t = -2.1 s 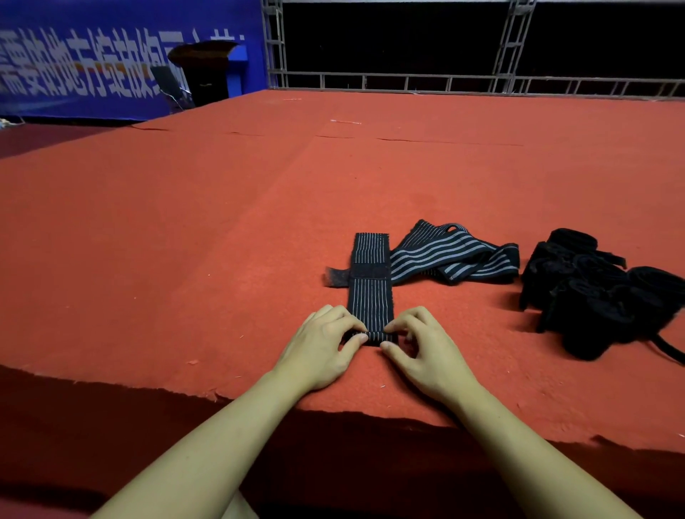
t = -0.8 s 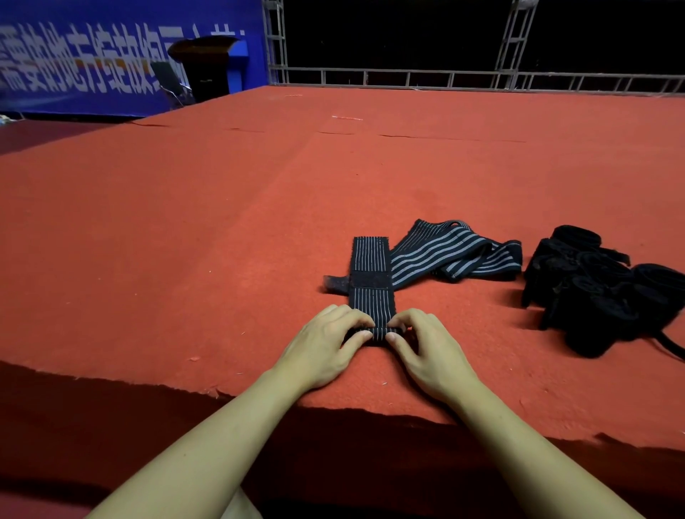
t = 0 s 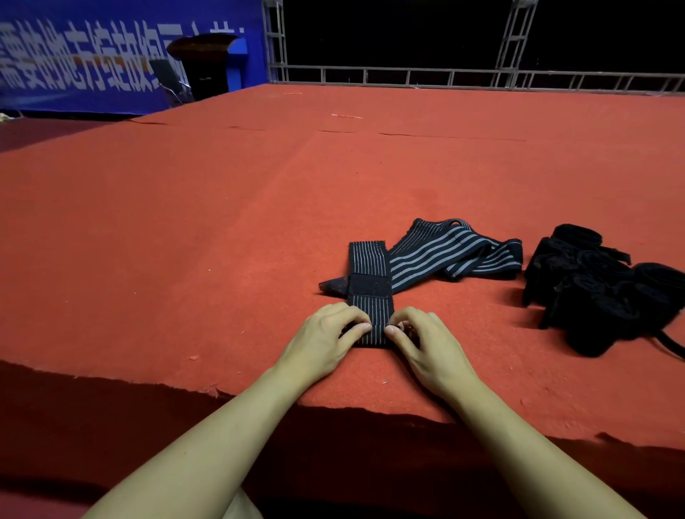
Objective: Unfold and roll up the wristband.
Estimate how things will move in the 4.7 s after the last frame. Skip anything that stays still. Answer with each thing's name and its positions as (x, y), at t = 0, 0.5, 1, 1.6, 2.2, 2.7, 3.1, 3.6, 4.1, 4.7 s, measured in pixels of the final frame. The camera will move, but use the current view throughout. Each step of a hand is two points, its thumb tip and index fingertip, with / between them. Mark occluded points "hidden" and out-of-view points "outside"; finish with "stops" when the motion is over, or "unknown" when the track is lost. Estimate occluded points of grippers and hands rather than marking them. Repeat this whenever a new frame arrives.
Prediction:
black thin-striped wristband: (369, 293) (369, 293) (371, 296) (370, 303) (385, 280) (448, 197) (386, 325) (392, 335) stops
black wrist wrap with wide gray stripes: (424, 259) (424, 259) (424, 259) (424, 259) (440, 254) (400, 253) (404, 255) (394, 260) stops
left hand: (368, 325)/(367, 325) (372, 334)/(372, 317) (372, 333)/(369, 320) (366, 323)/(368, 321) (340, 287)/(350, 291) (348, 238)/(346, 233) (352, 261)/(356, 258) (385, 362)/(383, 355) (384, 356)/(384, 352) (384, 353)/(380, 349)
right hand: (388, 329)/(390, 327) (386, 335)/(383, 315) (388, 329)/(384, 323) (381, 339)/(381, 320) (417, 282)/(407, 285) (488, 205)/(461, 198) (394, 327)/(402, 346) (400, 365)/(402, 371) (400, 361)/(401, 357) (400, 365)/(394, 345)

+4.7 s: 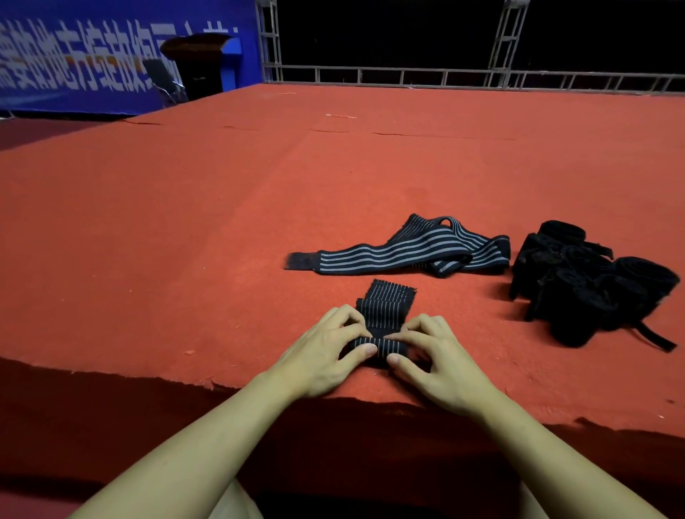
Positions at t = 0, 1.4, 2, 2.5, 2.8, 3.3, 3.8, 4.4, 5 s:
black thin-striped wristband: (383, 324) (381, 325) (382, 329) (380, 329) (379, 328) (382, 340) (380, 333) (376, 341) (378, 334)
left hand: (374, 345)/(371, 342) (367, 341)/(369, 326) (373, 351)/(377, 322) (373, 343)/(379, 321) (374, 348)/(378, 311) (372, 337)/(375, 325) (376, 351)/(378, 315) (365, 334)/(367, 326) (377, 353)/(376, 317)
right hand: (389, 356)/(384, 338) (390, 352)/(394, 335) (396, 345)/(395, 337) (388, 354)/(389, 326) (390, 345)/(390, 325) (394, 348)/(397, 324) (392, 350)/(392, 319) (387, 365)/(391, 331) (390, 344)/(388, 318)

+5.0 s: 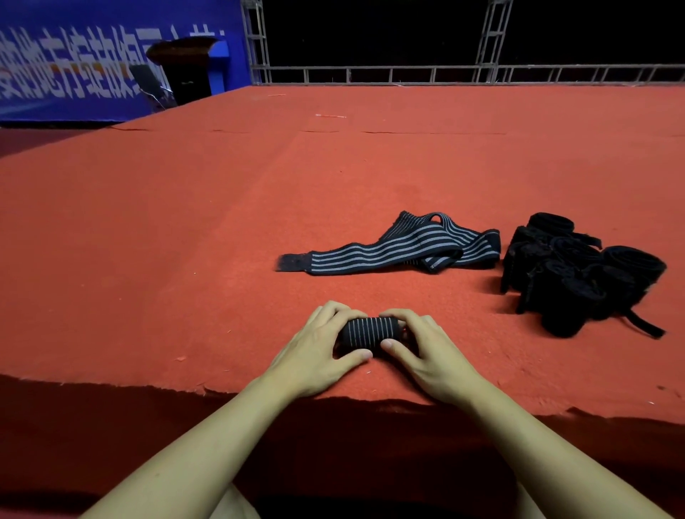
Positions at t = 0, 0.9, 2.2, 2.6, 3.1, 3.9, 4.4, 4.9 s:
black thin-striped wristband: (370, 333) (411, 314) (510, 283) stops
black wrist wrap with wide gray stripes: (374, 255) (374, 255) (374, 255) (376, 254) (359, 239) (287, 295) (292, 295) (349, 306)
left hand: (370, 351)/(368, 316) (400, 324)/(391, 303) (327, 272)/(314, 268) (315, 257)/(295, 264) (295, 184)/(299, 198) (181, 269)/(161, 262) (192, 257)/(166, 248) (251, 299)/(232, 282)
right hand: (383, 342)/(380, 316) (423, 324)/(424, 302) (383, 290)/(395, 280) (388, 279)/(402, 271) (413, 265)/(431, 250) (388, 278)/(388, 278) (383, 271)/(385, 267) (465, 317)/(470, 301)

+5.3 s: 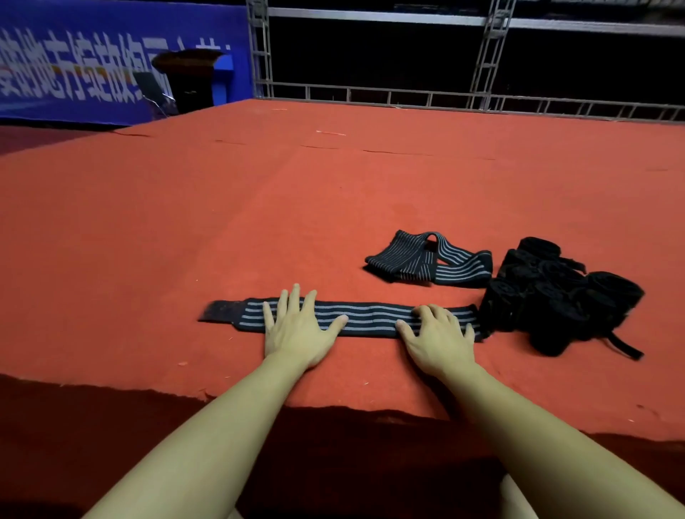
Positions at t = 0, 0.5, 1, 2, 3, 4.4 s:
gray-striped wrist wrap with velcro patch: (461, 266) (463, 262) (447, 219) (395, 197) (354, 236) (339, 319)
black thin-striped wristband: (401, 258) (401, 258) (392, 243) (361, 236) (378, 265) (378, 265)
left hand: (345, 312)/(312, 288) (346, 313)/(313, 291) (345, 313)/(313, 291) (345, 312)/(313, 290) (266, 250)/(259, 239) (207, 290)/(207, 294)
right hand: (400, 320)/(415, 313) (436, 269)/(438, 267) (437, 235)/(434, 228) (422, 175)/(395, 185) (386, 227)/(408, 213) (415, 322)/(437, 309)

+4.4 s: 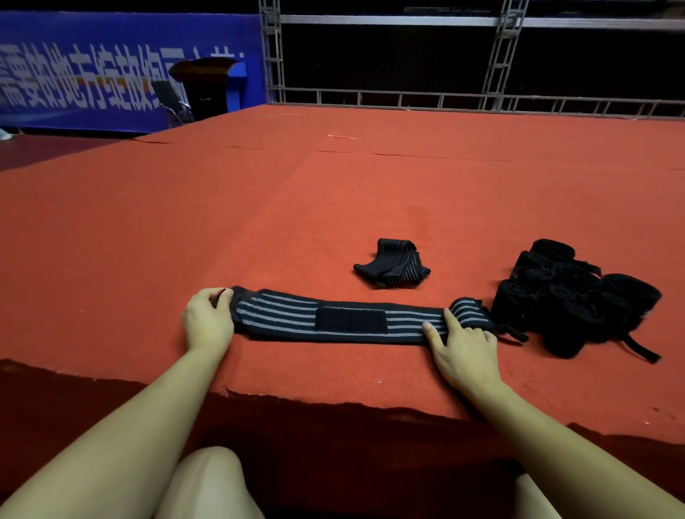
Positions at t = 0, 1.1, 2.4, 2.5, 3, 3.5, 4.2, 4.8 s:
gray-striped wrist wrap with velcro patch: (353, 319) (341, 338) (348, 329) (347, 329) (347, 329) (347, 330) (353, 243) (352, 283)
left hand: (226, 291)/(226, 295) (210, 305)/(205, 311) (224, 300)/(218, 301) (231, 295)/(221, 291) (264, 313)/(256, 297) (268, 311)/(255, 295) (285, 277)/(287, 292) (348, 329)/(348, 333)
right hand: (428, 323)/(449, 310) (432, 359)/(457, 338) (439, 348)/(464, 328) (437, 351)/(467, 330) (426, 340)/(440, 317) (420, 340)/(440, 328) (412, 180)/(421, 176) (364, 373)/(354, 347)

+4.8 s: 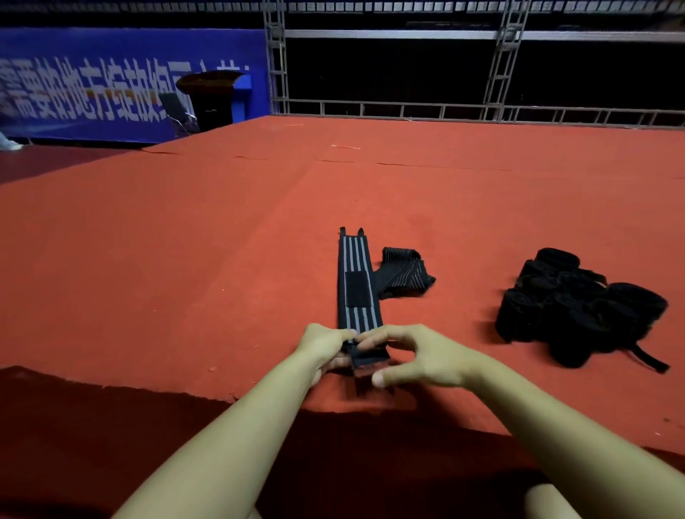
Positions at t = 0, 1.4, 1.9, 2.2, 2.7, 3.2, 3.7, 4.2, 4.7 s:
gray-striped wrist wrap with velcro patch: (359, 291) (359, 291) (359, 294) (359, 294) (358, 294) (358, 311) stops
left hand: (354, 337)/(354, 341) (360, 338)/(354, 341) (364, 346)/(365, 324) (370, 361)/(366, 329) (364, 340)/(363, 328) (359, 337)/(358, 328) (357, 328)/(363, 328) (364, 349)/(363, 322) (368, 352)/(364, 326)
right hand: (373, 381)/(362, 355) (375, 342)/(372, 336) (374, 337)/(376, 338) (374, 335)/(373, 336) (370, 345)/(368, 333) (373, 341)/(372, 350) (372, 336)/(368, 338) (368, 328)/(381, 330) (377, 319)/(375, 322)

